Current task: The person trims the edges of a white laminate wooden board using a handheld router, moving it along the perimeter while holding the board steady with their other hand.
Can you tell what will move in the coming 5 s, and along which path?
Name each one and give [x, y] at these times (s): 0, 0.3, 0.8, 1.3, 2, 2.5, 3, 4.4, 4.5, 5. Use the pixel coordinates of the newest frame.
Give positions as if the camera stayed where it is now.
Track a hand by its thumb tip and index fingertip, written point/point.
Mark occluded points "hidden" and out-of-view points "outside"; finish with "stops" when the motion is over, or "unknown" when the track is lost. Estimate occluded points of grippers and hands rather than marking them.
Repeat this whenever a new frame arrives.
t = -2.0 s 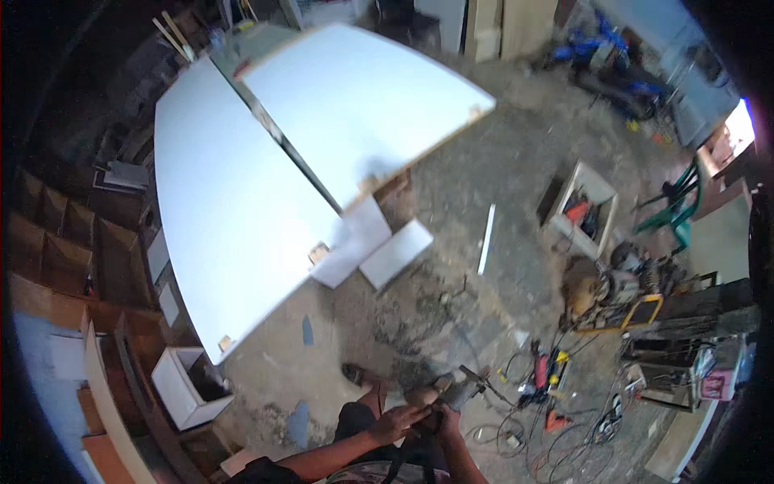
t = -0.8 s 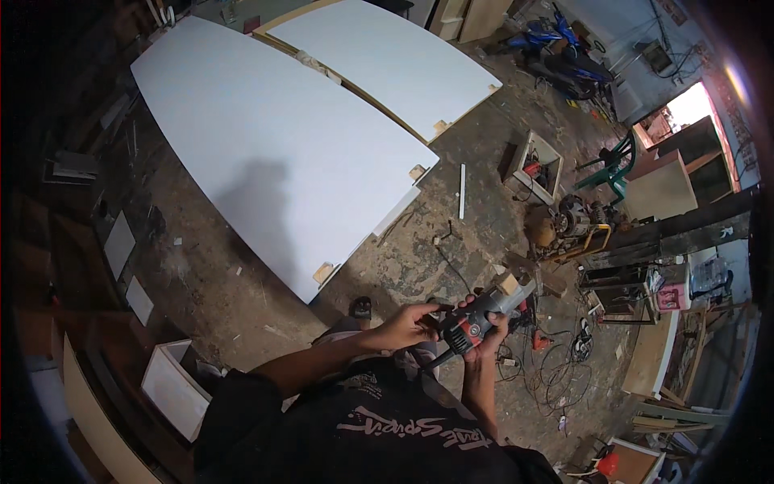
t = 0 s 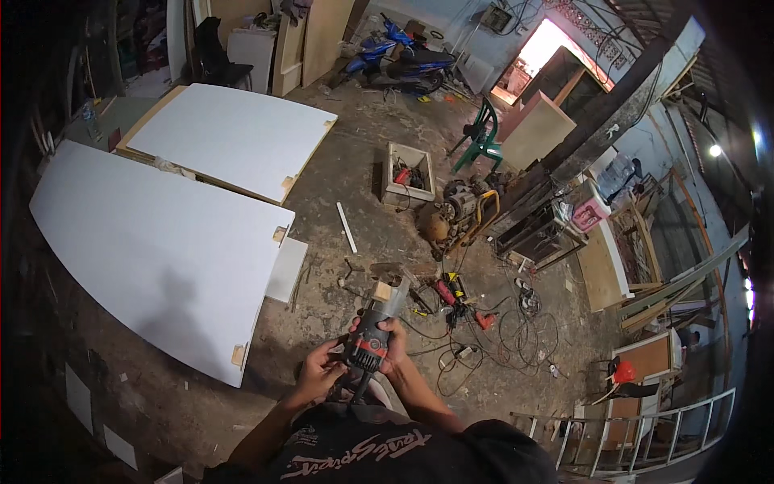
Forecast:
corded handheld trim router with edge guide: [377, 324] [382, 324] [384, 327] [378, 307] [302, 360] [291, 368] [301, 367] [276, 362] stops
left hand: [347, 364]/[344, 340] [351, 358]/[348, 337] [345, 358]/[346, 341] [385, 351]/[365, 316] [326, 355]/[339, 360] [271, 411]/[266, 403] [218, 366]/[206, 347] [208, 342]/[209, 335] stops
right hand: [382, 324]/[359, 319] [388, 319]/[366, 314] [387, 323]/[371, 318] [371, 334]/[379, 312] [326, 379]/[325, 350] [304, 388]/[308, 358] [305, 392]/[303, 355] [280, 381]/[281, 351] [282, 380]/[283, 349] [275, 379]/[280, 344]

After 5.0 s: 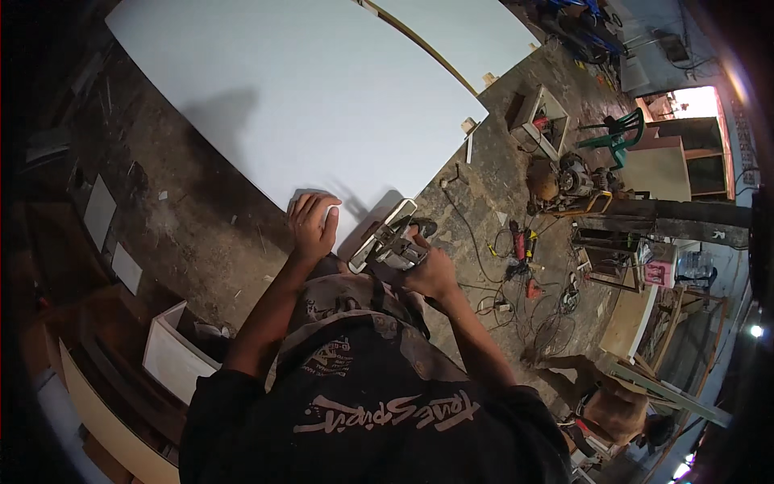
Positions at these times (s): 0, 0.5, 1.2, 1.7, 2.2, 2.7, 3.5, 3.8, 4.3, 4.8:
corded handheld trim router with edge guide: [398, 249] [395, 245] [395, 244] [397, 243] [396, 243] [400, 239] [402, 237] stops
left hand: [337, 206]/[337, 201] [337, 206]/[337, 203] [338, 206]/[337, 204] [363, 261]/[359, 225] [365, 261]/[362, 222] [366, 258]/[362, 220] stops
right hand: [391, 273]/[409, 235] [396, 273]/[412, 231] [398, 271]/[412, 234] [394, 267]/[404, 234] [399, 270]/[412, 232] [402, 265]/[413, 229] stops

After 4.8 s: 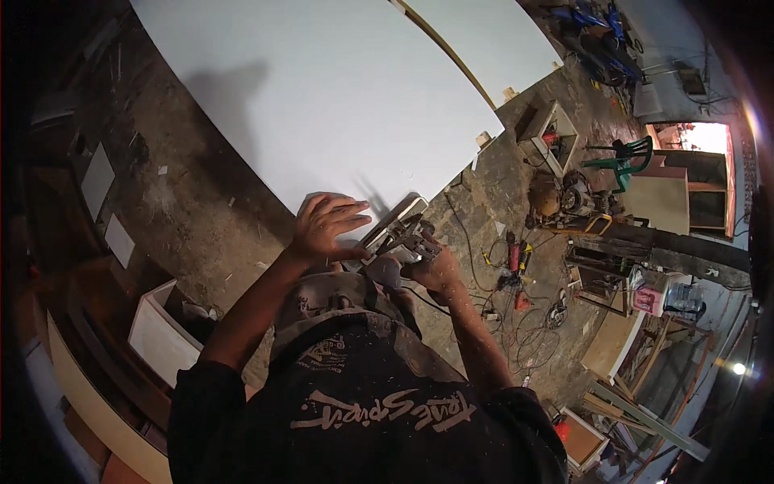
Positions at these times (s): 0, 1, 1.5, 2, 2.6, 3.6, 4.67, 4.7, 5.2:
corded handheld trim router with edge guide: [406, 241] [403, 245] [400, 247] [397, 249] [394, 251] [424, 259] [408, 297] [408, 296] [396, 283]
left hand: [369, 258]/[365, 221] [367, 263]/[366, 221] [363, 265]/[366, 222] [362, 270]/[364, 223] [359, 275]/[365, 223] [364, 271]/[373, 216] [371, 305]/[369, 254] [371, 305]/[370, 257] [352, 295]/[358, 267]
right hand: [404, 271]/[415, 232] [401, 273]/[406, 243] [390, 275]/[409, 241] [393, 279]/[411, 241] [389, 281]/[407, 247] [415, 281]/[422, 253] [416, 307]/[423, 285] [413, 305]/[422, 280] [401, 290]/[413, 272]

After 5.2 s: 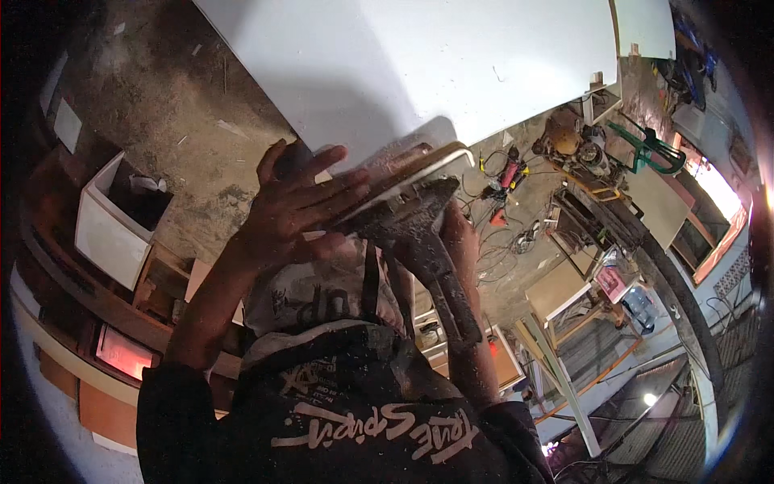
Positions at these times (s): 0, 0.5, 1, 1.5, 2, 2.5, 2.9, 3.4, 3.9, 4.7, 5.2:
corded handheld trim router with edge guide: [411, 220] [398, 216] [409, 220] [476, 260] [407, 213] [404, 208] [402, 206] [400, 196] [397, 192] [422, 239] [479, 279]
left hand: [346, 233]/[361, 186] [331, 225]/[350, 182] [340, 242]/[351, 164] [357, 280]/[368, 256] [363, 264]/[381, 153] [359, 246]/[384, 172] [357, 243]/[383, 172] [358, 240]/[384, 170] [358, 233]/[385, 160] [390, 266]/[411, 246] [427, 281]/[448, 268]
right hand: [411, 224]/[434, 202] [391, 233]/[425, 189] [401, 233]/[430, 198] [457, 268]/[455, 267] [406, 230]/[433, 205] [393, 229]/[425, 195] [387, 233]/[426, 184] [393, 224]/[426, 173] [398, 209]/[423, 165] [420, 248]/[442, 226] [489, 270]/[492, 261]

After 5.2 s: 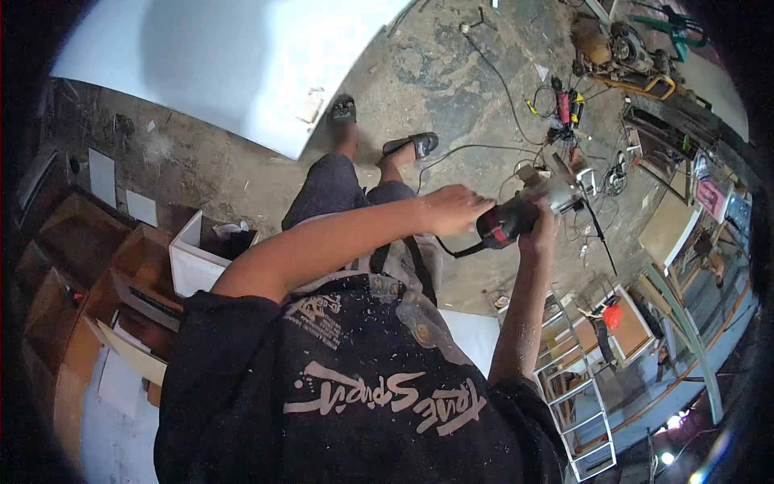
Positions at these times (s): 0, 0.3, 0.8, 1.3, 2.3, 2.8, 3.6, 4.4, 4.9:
corded handheld trim router with edge guide: [527, 211] [538, 222] [528, 221] [522, 216] [505, 206] [506, 221] [501, 217] stops
left hand: [469, 228]/[489, 208] [480, 234]/[509, 217] [487, 240]/[513, 218] [480, 223]/[506, 205] outside outside outside outside outside
right hand: [533, 196]/[536, 186] [551, 212]/[543, 198] [552, 210]/[540, 189] [545, 207]/[533, 186] [524, 210]/[508, 200] [526, 224]/[515, 211] [519, 217]/[509, 207] [517, 214]/[506, 207] [515, 209]/[503, 202]

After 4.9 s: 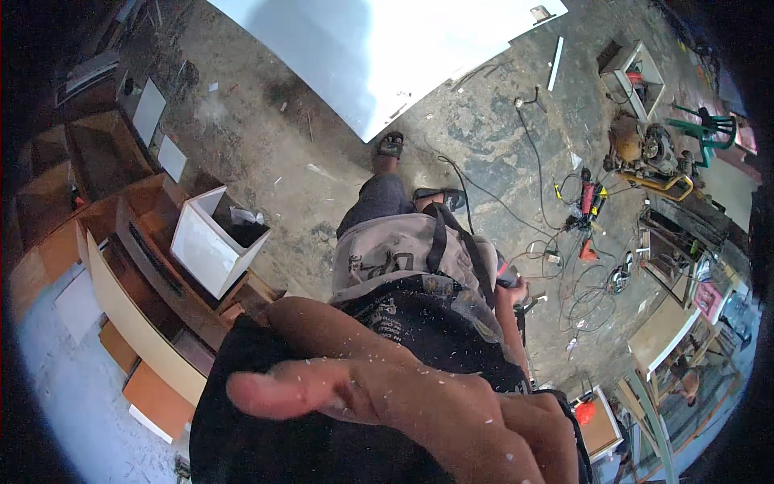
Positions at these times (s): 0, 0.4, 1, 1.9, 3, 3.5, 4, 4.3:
corded handheld trim router with edge guide: [507, 277] [505, 278] [487, 275] [480, 272] [491, 283] [517, 268] [487, 281] [479, 289]
left hand: outside [477, 396]/[522, 342] [387, 118]/[383, 103] [441, 372]/[464, 335] [474, 317]/[468, 301] [483, 467]/[534, 449] outside/[629, 442] outside
right hand: [524, 273]/[514, 265] [518, 270]/[510, 265] [502, 271]/[495, 262] [498, 270]/[490, 261] [509, 278]/[504, 271] [533, 264]/[529, 252] [499, 276]/[495, 266] [491, 285]/[489, 276]

